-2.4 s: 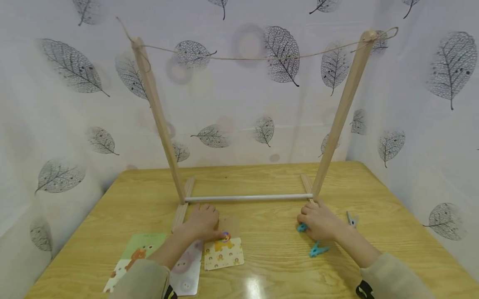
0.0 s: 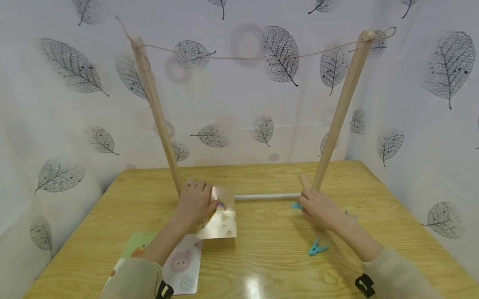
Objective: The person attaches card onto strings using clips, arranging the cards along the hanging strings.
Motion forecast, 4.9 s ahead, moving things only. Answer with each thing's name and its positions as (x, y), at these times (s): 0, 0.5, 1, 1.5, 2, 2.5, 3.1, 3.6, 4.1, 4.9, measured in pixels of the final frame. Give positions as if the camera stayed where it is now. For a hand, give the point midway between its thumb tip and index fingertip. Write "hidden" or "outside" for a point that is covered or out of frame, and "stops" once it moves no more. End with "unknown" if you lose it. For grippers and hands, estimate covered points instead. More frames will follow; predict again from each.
yellow and brown lion card: (217, 212) (220, 203) (218, 197) (213, 182) (207, 172) (203, 168) (201, 151) (196, 140) (197, 128) (195, 121)
blue clothes clip: (297, 205) (290, 200) (286, 193) (273, 174) (257, 153) (241, 141) (225, 119) (213, 98) (199, 81) (184, 60)
left hand: (214, 194) (215, 187) (212, 179) (203, 164) (197, 154) (191, 149) (189, 133) (187, 119) (189, 109) (185, 99)
right hand: (300, 207) (294, 200) (286, 191) (274, 178) (257, 158) (238, 138) (224, 114) (215, 96) (200, 76) (187, 52)

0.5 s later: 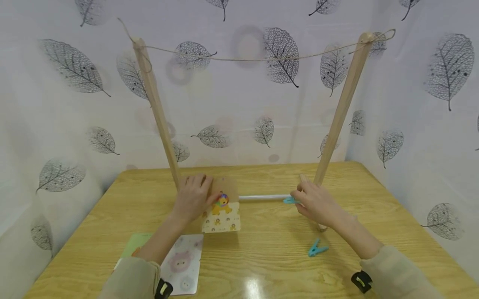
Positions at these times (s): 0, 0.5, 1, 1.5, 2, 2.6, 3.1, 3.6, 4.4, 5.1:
yellow and brown lion card: (221, 203) (218, 197) (213, 182) (208, 172) (204, 168) (202, 152) (198, 140) (198, 129) (197, 121) (195, 118)
blue clothes clip: (290, 200) (286, 193) (274, 174) (258, 154) (242, 141) (227, 119) (215, 98) (201, 82) (186, 60) (182, 55)
left hand: (215, 188) (213, 179) (204, 165) (197, 154) (192, 149) (190, 133) (188, 119) (190, 109) (186, 100) (183, 95)
right hand: (294, 201) (286, 191) (274, 178) (258, 158) (239, 138) (225, 115) (216, 96) (202, 77) (188, 54) (179, 45)

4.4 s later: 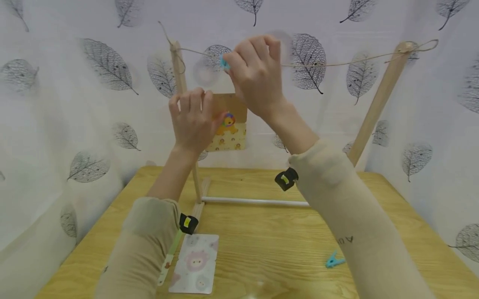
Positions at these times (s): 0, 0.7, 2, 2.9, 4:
yellow and brown lion card: (226, 123) (225, 120) (221, 100) (215, 97) (217, 98)
left hand: (217, 102) (215, 97) (211, 73) stops
right hand: (227, 57) (217, 49) (220, 52) (219, 51) (217, 48)

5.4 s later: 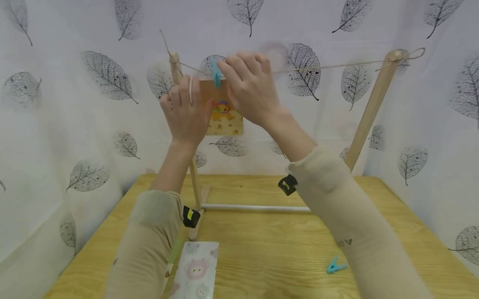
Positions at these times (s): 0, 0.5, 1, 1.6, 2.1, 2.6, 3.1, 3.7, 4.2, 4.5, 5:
left hand: (205, 86) (205, 95) (204, 132) (204, 173) (200, 196) (200, 216) (207, 239) (205, 250) (202, 251) (201, 252) (204, 246)
right hand: (223, 70) (234, 94) (265, 139) (296, 177) (316, 200) (329, 226) (328, 253) (331, 259) (333, 266) stops

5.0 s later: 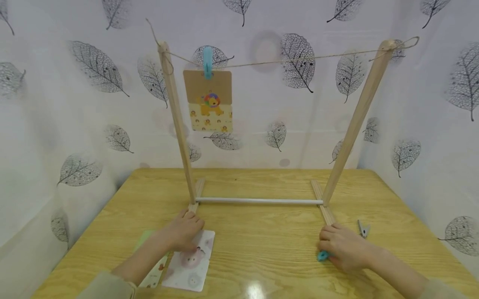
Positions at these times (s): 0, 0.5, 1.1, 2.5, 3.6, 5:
white card with pink pig: (190, 258) (198, 243) (205, 229) (227, 201) (247, 177) (246, 169)
blue clothes clip: (323, 256) (317, 249) (318, 247) (311, 219) (310, 157) (275, 81)
left hand: (198, 240) (204, 225) (210, 212) (227, 185) (245, 158) (243, 150)
right hand: (322, 256) (317, 252) (317, 245) (313, 222) (306, 163) (274, 87)

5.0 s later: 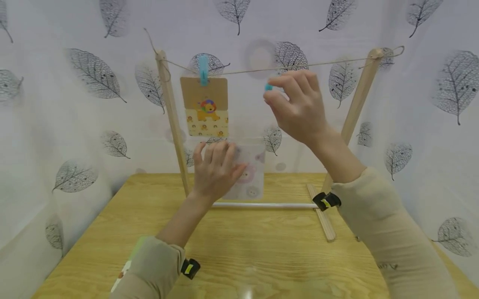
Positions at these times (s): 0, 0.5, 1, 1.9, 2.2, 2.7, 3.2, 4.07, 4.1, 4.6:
white card with pink pig: (242, 172) (241, 172) (240, 175) (236, 177) (237, 177) (239, 170) (245, 129) (246, 107) stops
blue clothes clip: (269, 88) (267, 73) (257, 69) (251, 70) (252, 68) (253, 68) (253, 69) (255, 77) stops
left hand: (239, 154) (238, 155) (237, 157) (234, 159) (235, 159) (236, 153) (241, 110) (243, 88) (243, 87) (243, 84)
right hand: (268, 93) (259, 85) (253, 81) (255, 72) (255, 69) (256, 69) (255, 71) (260, 68) stops

